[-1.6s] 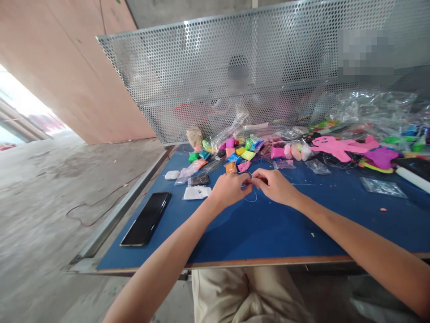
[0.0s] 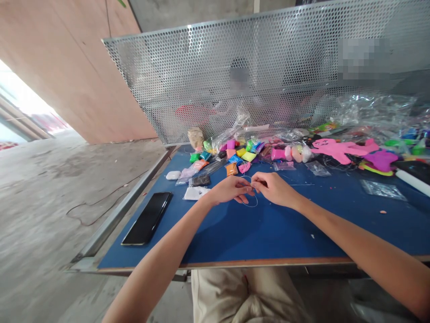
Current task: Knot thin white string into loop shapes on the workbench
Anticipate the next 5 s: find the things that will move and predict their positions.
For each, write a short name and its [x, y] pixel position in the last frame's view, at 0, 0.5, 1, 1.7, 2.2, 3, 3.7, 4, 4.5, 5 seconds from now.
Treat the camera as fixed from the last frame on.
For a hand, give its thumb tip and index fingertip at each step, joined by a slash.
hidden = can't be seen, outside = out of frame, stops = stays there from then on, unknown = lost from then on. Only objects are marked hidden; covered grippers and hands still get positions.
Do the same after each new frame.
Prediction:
thin white string: [254, 196] [254, 196] [253, 193] [252, 191] [251, 191] [251, 191] [250, 197] [251, 194] [247, 190] [251, 192]
left hand: [255, 190]/[255, 192] [256, 190]/[254, 192] [251, 187]/[253, 188] [250, 184]/[249, 183] [250, 185]/[247, 183] [249, 184]/[252, 188] [251, 193]/[251, 193] [250, 189]/[248, 190] [245, 185]/[246, 184] [248, 185]/[248, 184]

